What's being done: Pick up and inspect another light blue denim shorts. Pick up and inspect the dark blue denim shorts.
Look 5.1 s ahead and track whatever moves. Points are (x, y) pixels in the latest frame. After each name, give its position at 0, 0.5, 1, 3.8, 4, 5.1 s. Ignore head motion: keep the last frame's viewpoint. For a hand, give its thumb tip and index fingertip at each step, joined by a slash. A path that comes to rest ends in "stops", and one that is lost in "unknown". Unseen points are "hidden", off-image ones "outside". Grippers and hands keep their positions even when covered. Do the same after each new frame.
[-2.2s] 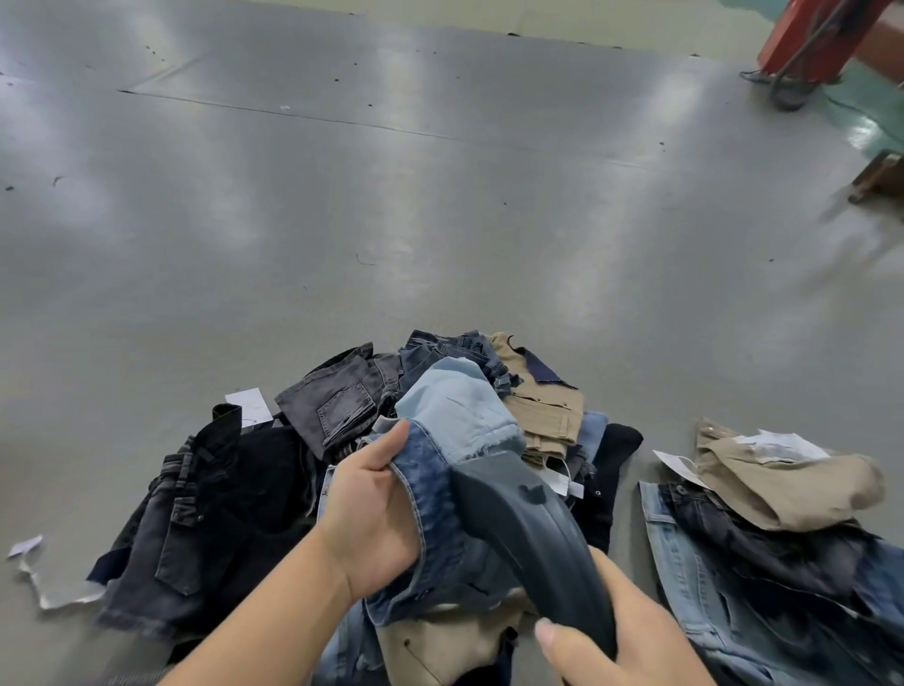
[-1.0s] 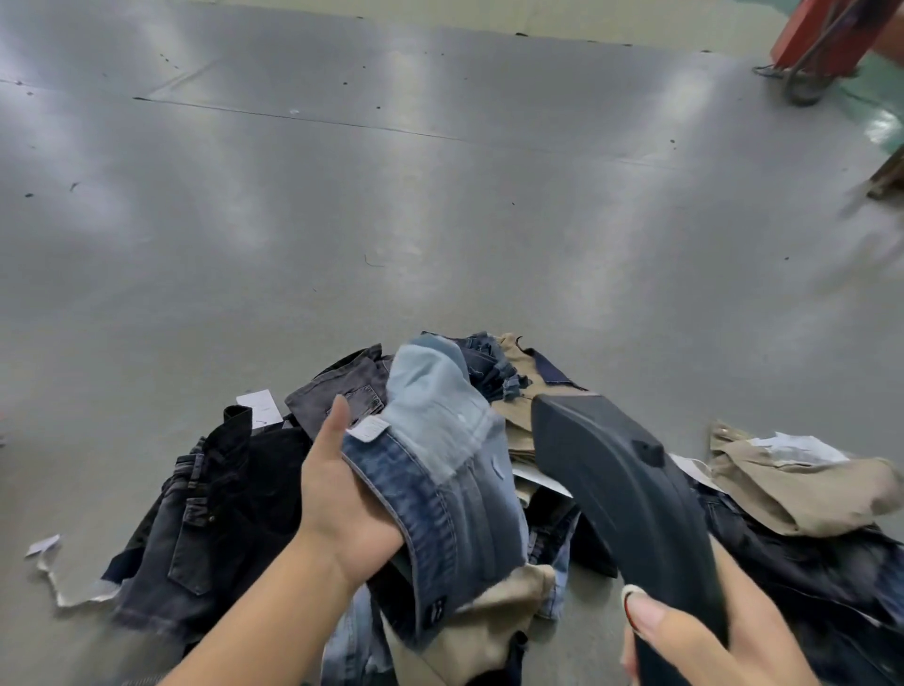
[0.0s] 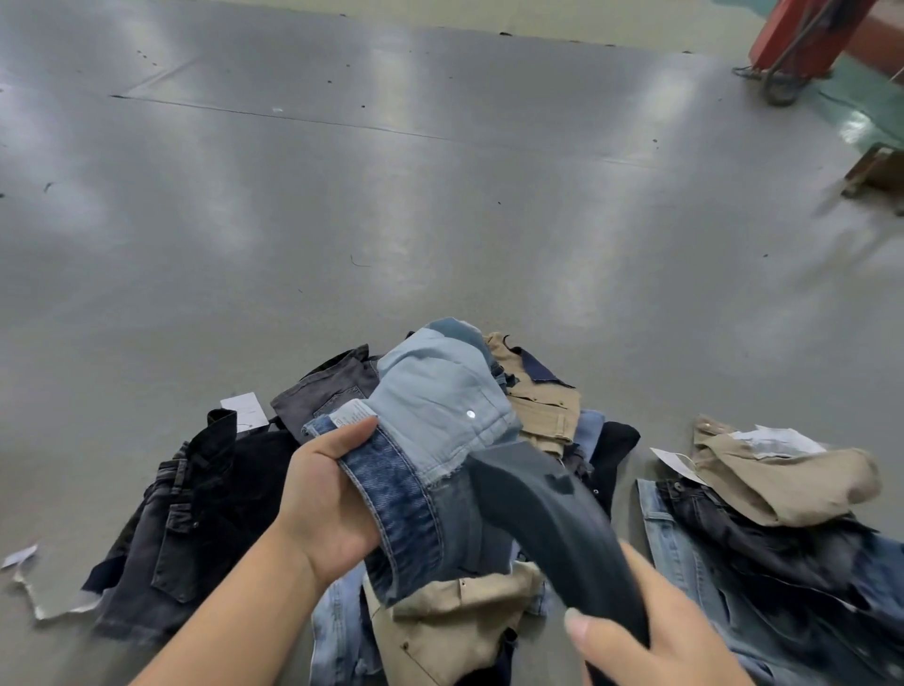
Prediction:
dark gray handheld nozzle with red button: (562, 530) (548, 531) (532, 538) hidden hidden hidden
right hand: (559, 596)/(549, 510) (548, 622)/(541, 519) (521, 579)/(519, 521) unknown

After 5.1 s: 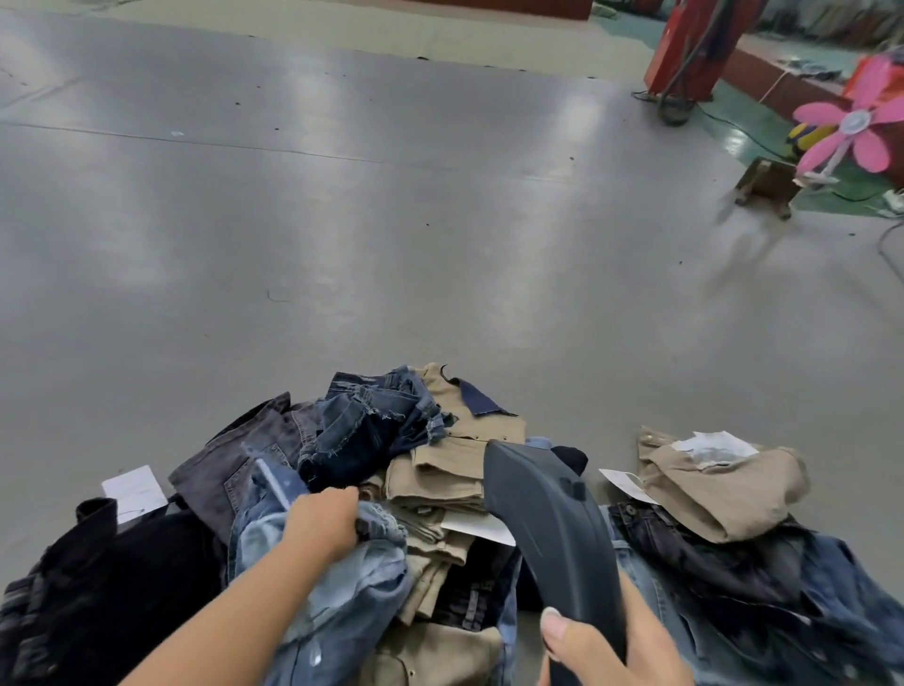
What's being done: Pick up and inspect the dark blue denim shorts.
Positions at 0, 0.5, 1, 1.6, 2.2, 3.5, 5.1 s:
faded dark blue denim shorts: (364, 427) (364, 427) hidden hidden hidden hidden (365, 507)

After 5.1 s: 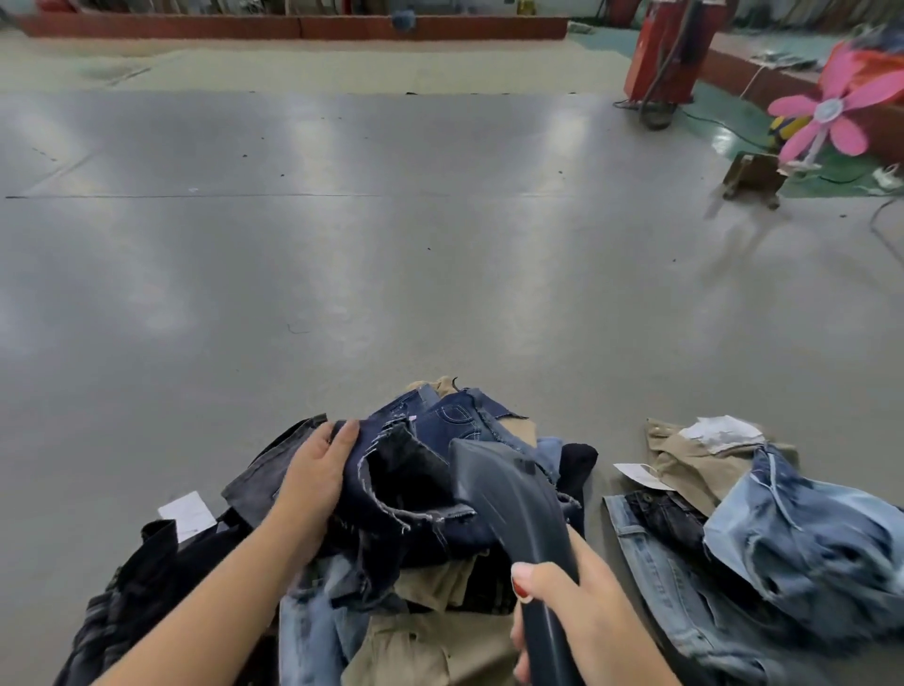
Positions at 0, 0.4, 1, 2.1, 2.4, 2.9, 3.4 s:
dark gray handheld nozzle with red button: (525, 523) (505, 597) (436, 612) (496, 602) (496, 630) (491, 598) (500, 584)
faded dark blue denim shorts: (395, 495) (360, 605) (368, 595) (386, 606) (370, 606) (389, 616) (395, 612)
left hand: (354, 419)/(370, 432) (312, 522)/(333, 530) (352, 518)/(353, 543) (371, 523)/(370, 548) (351, 512)/(351, 536) (374, 524)/(372, 547) (381, 529)/(377, 551)
right hand: (507, 578)/(493, 541) outside/(477, 643) (453, 660)/(418, 590) outside outside (482, 685)/outside (484, 626)/(511, 677)

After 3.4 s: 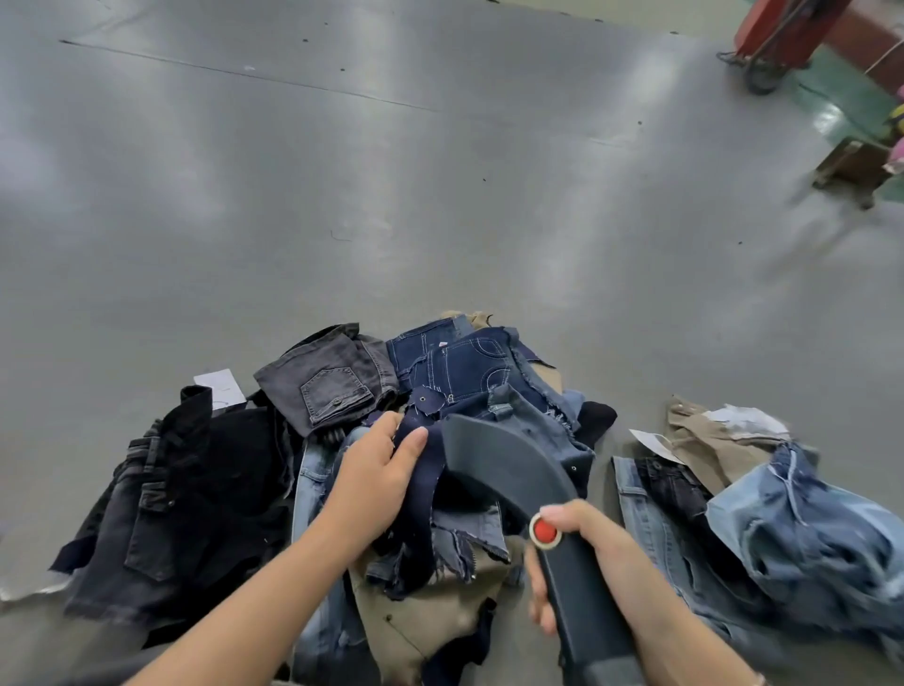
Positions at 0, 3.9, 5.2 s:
dark gray handheld nozzle with red button: (537, 495) hidden (547, 511)
faded dark blue denim shorts: (424, 502) (423, 477) (434, 509)
left hand: (421, 428)/(414, 447) (406, 415)/(415, 430) (429, 425)/(433, 443)

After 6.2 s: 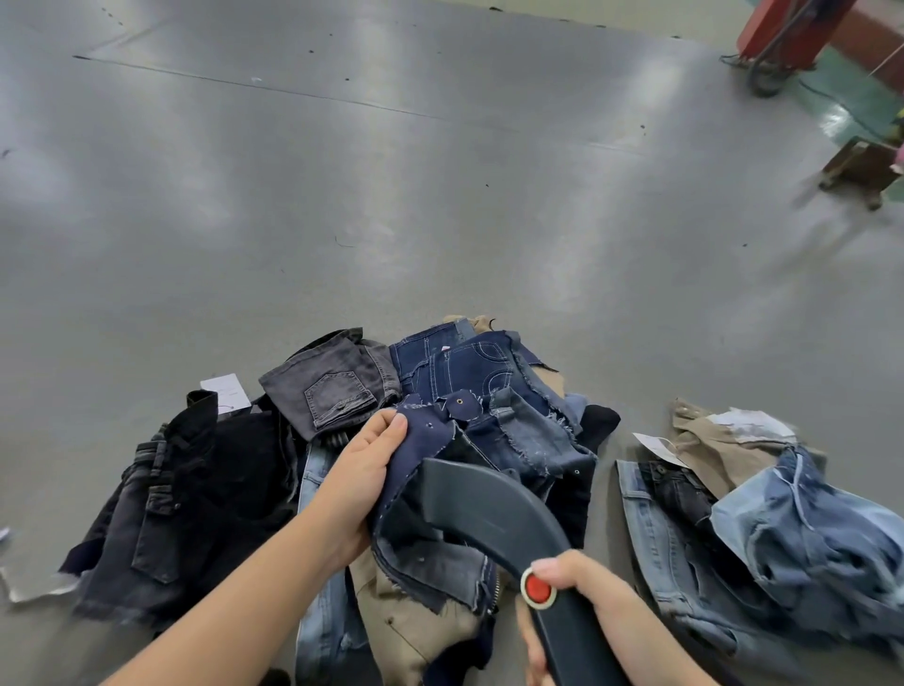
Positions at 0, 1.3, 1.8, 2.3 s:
dark gray handheld nozzle with red button: (520, 537) (608, 446) (592, 461) (543, 536)
faded dark blue denim shorts: (417, 502) (434, 449) (429, 453) (400, 402)
left hand: (409, 414)/(422, 429) (478, 443)/(452, 473) (420, 394)/(431, 398) (368, 354)/(371, 341)
right hand: (520, 583)/(543, 619) (586, 467)/(578, 488) (571, 504)/(560, 518) (563, 592)/(586, 552)

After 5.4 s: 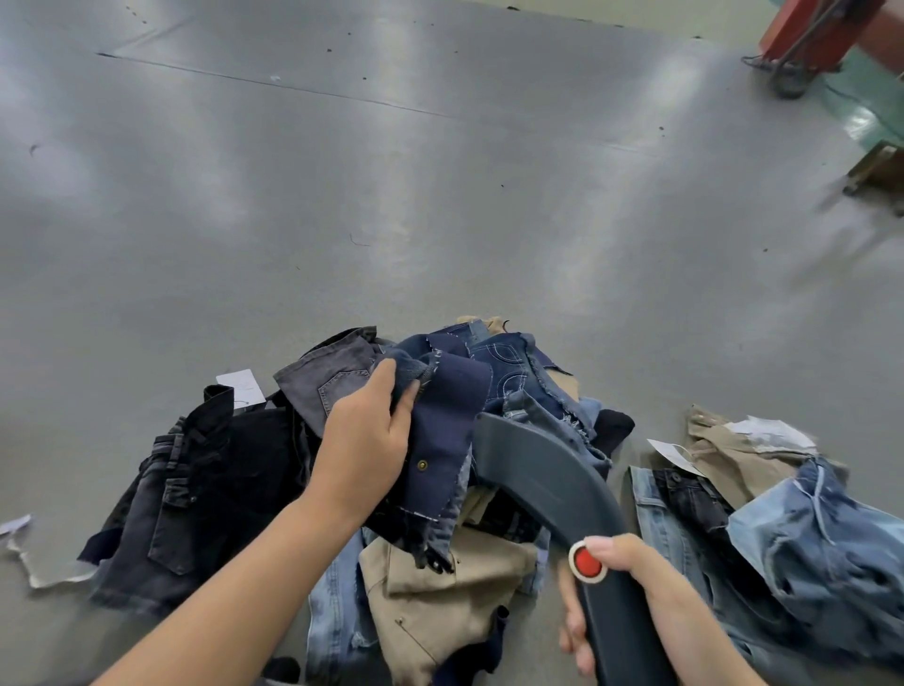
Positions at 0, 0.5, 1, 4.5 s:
dark gray handheld nozzle with red button: (572, 509) (608, 479) (529, 519) (573, 513)
faded dark blue denim shorts: (431, 446) (454, 450) (413, 436) (418, 488)
left hand: (414, 378)/(408, 386) (439, 437)/(441, 408) (419, 426)/(418, 408) (452, 395)/(420, 425)
right hand: (560, 582)/(592, 649) (595, 570)/(578, 560) (507, 568)/(563, 460) (514, 557)/(467, 516)

